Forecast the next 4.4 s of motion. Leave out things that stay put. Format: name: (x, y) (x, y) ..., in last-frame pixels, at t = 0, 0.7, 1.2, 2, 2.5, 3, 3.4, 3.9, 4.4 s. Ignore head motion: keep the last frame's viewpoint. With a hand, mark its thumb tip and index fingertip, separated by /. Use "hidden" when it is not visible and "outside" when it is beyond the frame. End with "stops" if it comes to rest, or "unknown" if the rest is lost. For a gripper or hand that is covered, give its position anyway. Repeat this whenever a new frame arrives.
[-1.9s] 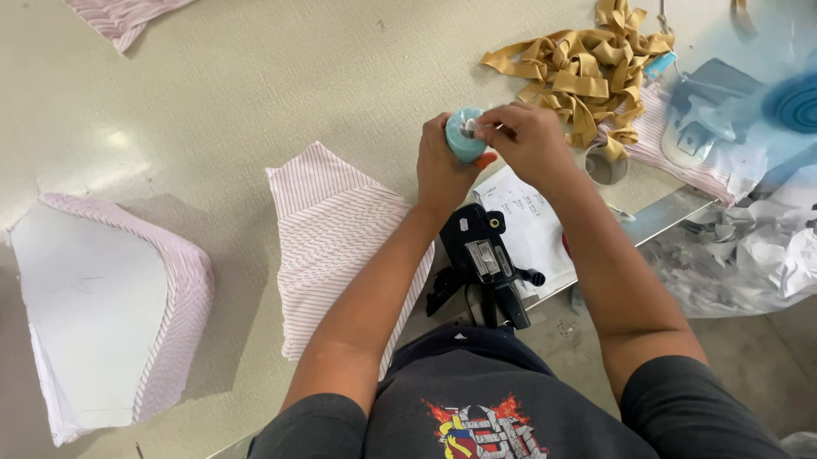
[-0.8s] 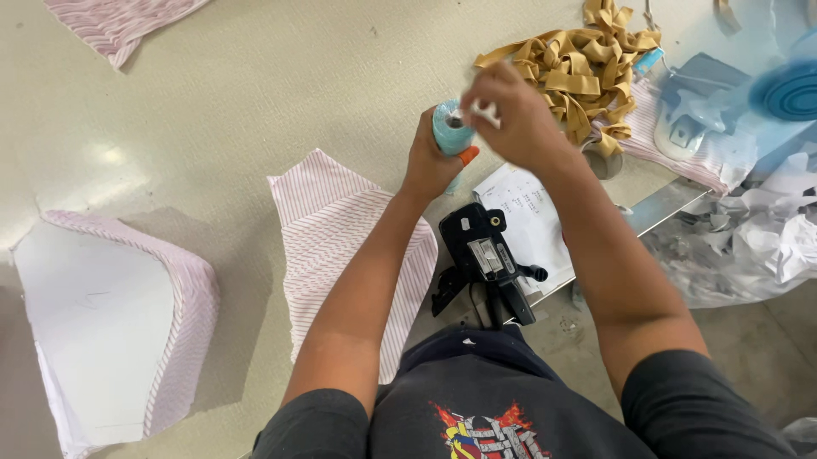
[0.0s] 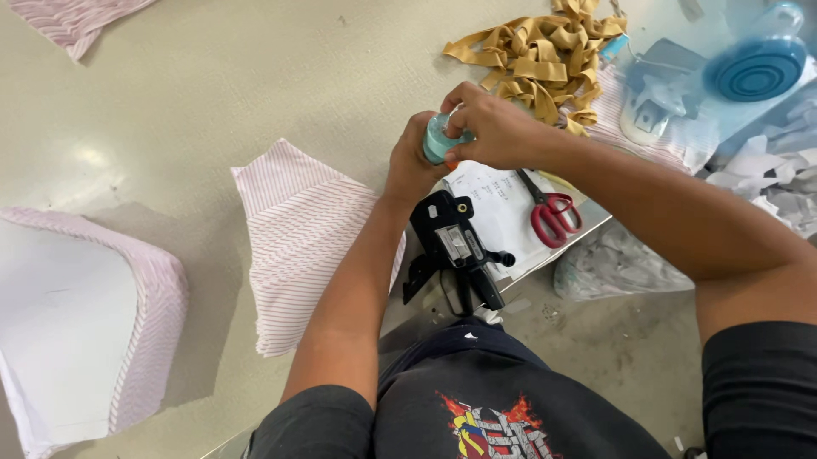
long sleeve of turquoise label rolls: (435, 150) (435, 124) (539, 60) (524, 101) stops
single turquoise label roll: (443, 134) (559, 86) (600, 234) (497, 229) (543, 237) (431, 306) (419, 325) (414, 314) (408, 301)
fanned stack of pink striped fabric: (310, 236) (310, 236) (310, 236) (310, 236) (310, 236) (310, 236) (310, 236) (321, 242) (289, 203)
left hand: (462, 161)/(438, 124) (467, 133)/(433, 104) (571, 73)/(535, 37) (330, 280)/(329, 261) outside (362, 441)/(352, 412) (397, 382)/(398, 367) (377, 320)/(359, 298) (331, 293)/(318, 258)
right hand: (449, 161)/(454, 147) (589, 69)/(542, 69) (626, 216)/(589, 203) (519, 205)/(481, 198) (547, 235)/(526, 230) (425, 304)/(413, 298) (416, 339)/(402, 325) (417, 341)/(398, 314) (398, 322)/(381, 300)

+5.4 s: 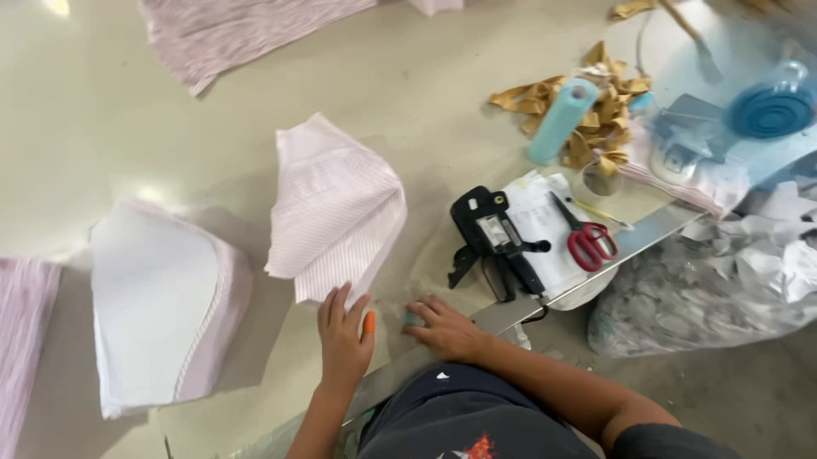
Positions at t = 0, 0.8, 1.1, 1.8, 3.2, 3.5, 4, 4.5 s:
single turquoise label roll: (412, 317) hidden hidden (419, 306) (508, 266) (527, 257) (526, 278) (527, 285)
black label gun: (492, 238) (501, 232) (502, 232) (455, 247) stops
left hand: (372, 314)/(370, 295) (450, 321)/(444, 296) (470, 270)/(466, 242) (429, 326)/(413, 294) (506, 289)/(497, 266) (524, 299)/(522, 272) (499, 287)/(511, 273) (503, 287)/(503, 279)
right hand: (413, 340)/(403, 330) (536, 289)/(546, 274) (527, 290)/(537, 273) (438, 322)/(437, 298) (522, 294)/(530, 269) (521, 279)/(530, 251) (520, 289)/(518, 269) (520, 292)/(519, 273)

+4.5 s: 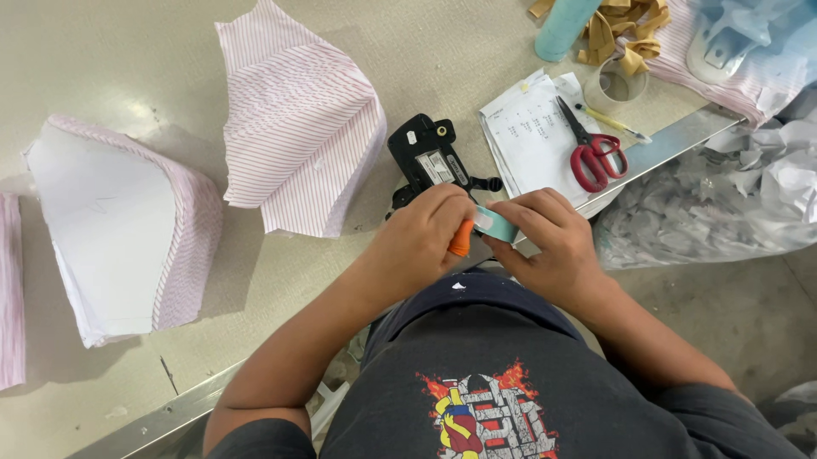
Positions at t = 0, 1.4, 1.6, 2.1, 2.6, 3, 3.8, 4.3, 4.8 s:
single turquoise label roll: (493, 224) (491, 230) (493, 209) (492, 187) (494, 192) (491, 195) (491, 195) (491, 195) (470, 183)
black label gun: (431, 166) (431, 166) (431, 166) (431, 166) (431, 166) (460, 179) (435, 195) (439, 198) (422, 204)
left hand: (470, 222)/(471, 213) (460, 219)/(465, 211) (473, 185)/(475, 184) (482, 161)/(483, 162) (482, 158)/(482, 160) (453, 131)/(451, 119) (418, 178)/(432, 207) (424, 186)/(440, 207) (403, 198)/(412, 210)
right hand: (491, 227)/(490, 206) (492, 237)/(496, 217) (497, 213)/(502, 200) (497, 179)/(498, 176) (502, 192)/(512, 173) (468, 162)/(467, 164) (454, 178)/(446, 173) (475, 177)/(474, 166) (482, 175)/(482, 160)

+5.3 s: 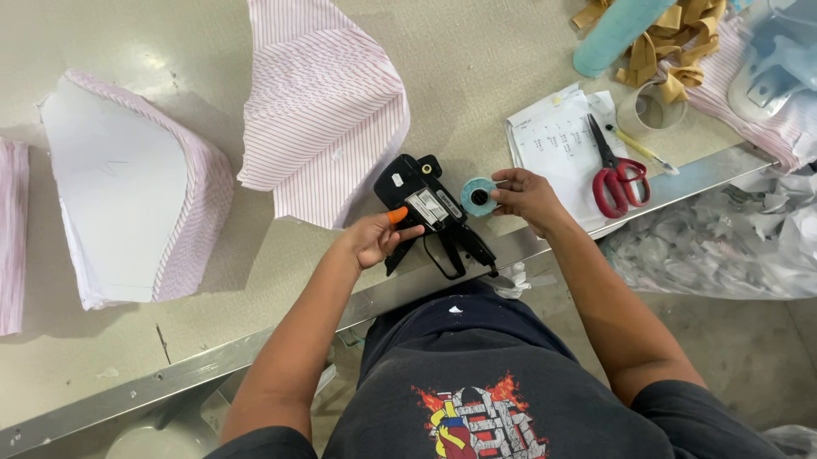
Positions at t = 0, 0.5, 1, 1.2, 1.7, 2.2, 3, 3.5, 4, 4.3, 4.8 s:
single turquoise label roll: (479, 196) (455, 194) hidden hidden hidden (450, 187) (470, 193) (465, 189) hidden hidden hidden
black label gun: (425, 208) (430, 207) (482, 191) (493, 187) (472, 181) (456, 215) (465, 224) (460, 224) (462, 217) (468, 211) (465, 210)
left hand: (401, 214)/(411, 217) (391, 222)/(400, 220) (445, 242)/(450, 208) (456, 260)/(462, 222) (440, 226)/(449, 194) (442, 156)/(451, 151) (456, 161)/(472, 159) (467, 161)/(464, 163) (473, 157)/(470, 160) (471, 163)/(470, 164) (453, 201)/(468, 190)
right hand: (487, 193)/(492, 180) (440, 240)/(463, 181) (450, 244)/(470, 183) (461, 242)/(476, 178) (465, 254)/(492, 179) (478, 225)/(480, 209) (478, 148)/(490, 148) (464, 256)/(464, 227) (471, 193)/(494, 166) (474, 185)/(493, 163) (486, 194)/(474, 227)

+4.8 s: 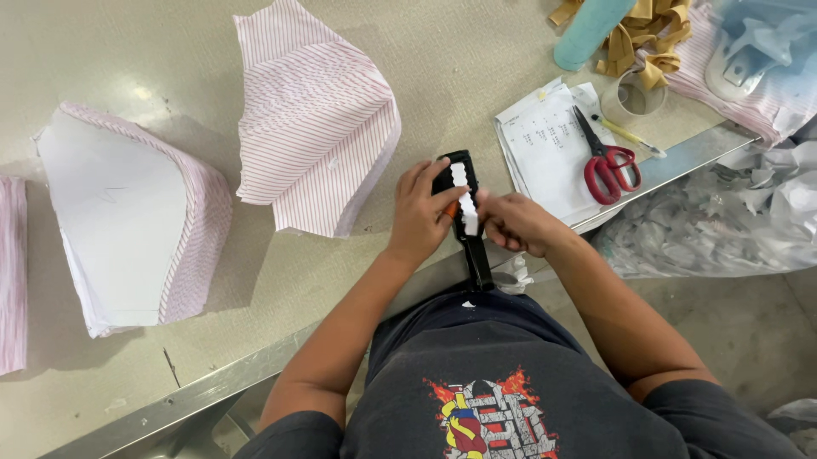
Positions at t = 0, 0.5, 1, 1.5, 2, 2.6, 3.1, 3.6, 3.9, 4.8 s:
left hand: (453, 199)/(466, 187) (456, 186)/(459, 181) (451, 197)/(455, 188) (454, 196)/(459, 186) (455, 193)/(458, 181) (456, 190)/(457, 186) (454, 194)/(453, 189) (453, 199)/(449, 191) stops
right hand: (484, 189)/(475, 223) (468, 188)/(470, 190) (471, 194)/(470, 190) (470, 195)/(477, 195) (470, 187)/(478, 188) (457, 201)/(469, 163) (459, 200)/(470, 168) (455, 203)/(468, 172) stops

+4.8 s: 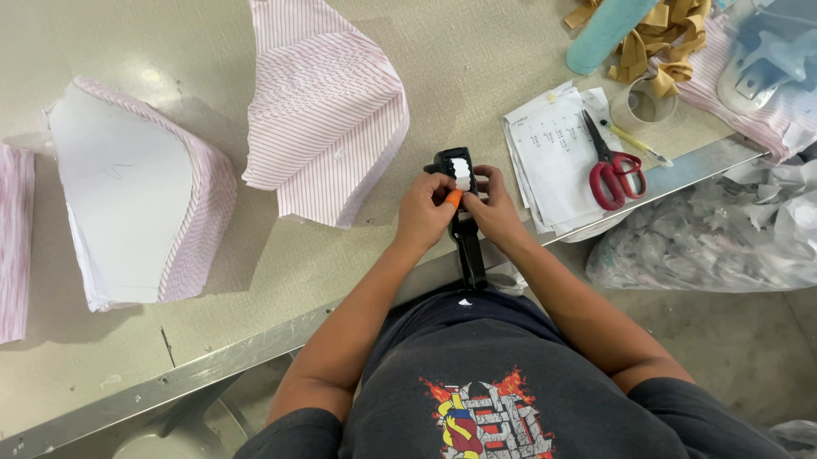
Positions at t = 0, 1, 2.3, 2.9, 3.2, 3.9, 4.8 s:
black label gun: (462, 207) (453, 201) (446, 200) (443, 197) (443, 193) (431, 215) (467, 204)
fanned stack of pink striped fabric: (327, 110) (327, 110) (327, 110) (327, 110) (324, 110) (317, 157) (317, 157)
left hand: (457, 193)/(454, 188) (444, 197)/(447, 185) (436, 207)/(443, 181) (371, 184)/(349, 163) (348, 218)/(329, 172) (423, 218)/(377, 183) (283, 167)/(331, 137)
right hand: (463, 198)/(472, 170) (453, 197)/(466, 168) (446, 192)/(461, 169) (435, 196)/(458, 170) (441, 186)/(456, 167) (436, 248)/(452, 190) (514, 274)/(477, 286)

